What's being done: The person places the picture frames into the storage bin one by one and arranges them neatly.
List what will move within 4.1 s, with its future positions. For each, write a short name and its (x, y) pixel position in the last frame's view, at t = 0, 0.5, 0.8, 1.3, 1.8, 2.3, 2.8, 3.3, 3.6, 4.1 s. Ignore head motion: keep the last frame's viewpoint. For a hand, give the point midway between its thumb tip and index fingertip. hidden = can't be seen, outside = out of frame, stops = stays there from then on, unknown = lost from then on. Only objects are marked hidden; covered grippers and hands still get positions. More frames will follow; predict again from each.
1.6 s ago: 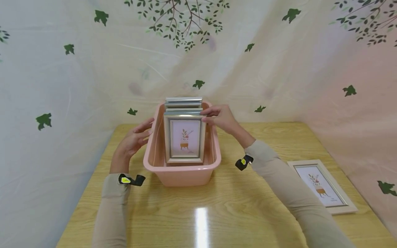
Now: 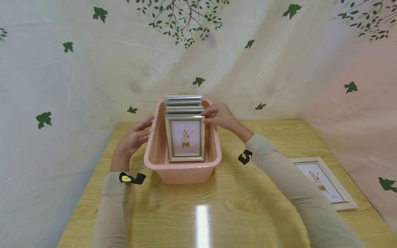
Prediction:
cream picture frame: (322, 183) (322, 183) (322, 183) (322, 183) (322, 183) (322, 183) (322, 183) (324, 186) (324, 185) (313, 181)
right hand: (202, 119) (203, 118) (204, 117) (215, 114) (255, 123) (296, 146) (312, 158) (313, 160) (313, 161) (307, 158)

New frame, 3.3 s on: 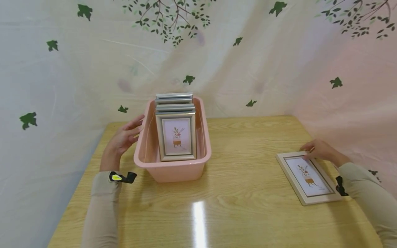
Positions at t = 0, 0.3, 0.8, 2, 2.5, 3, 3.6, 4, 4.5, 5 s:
cream picture frame: (308, 178) (308, 177) (298, 174) (276, 158) (260, 147) (244, 124) (221, 103) (197, 99) (178, 107) (175, 122)
right hand: (302, 154) (302, 155) (296, 153) (282, 131) (273, 120) (266, 99) (251, 73) (227, 71) (203, 81) (195, 97)

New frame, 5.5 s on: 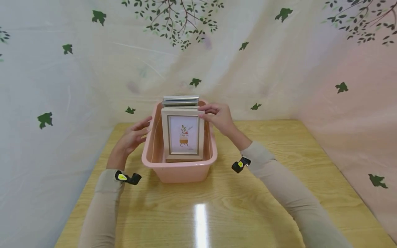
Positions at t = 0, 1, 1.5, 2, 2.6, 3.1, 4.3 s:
cream picture frame: (184, 134) (187, 142) (185, 146) stops
right hand: (200, 112) (201, 123) (198, 127) (198, 128) (197, 124) stops

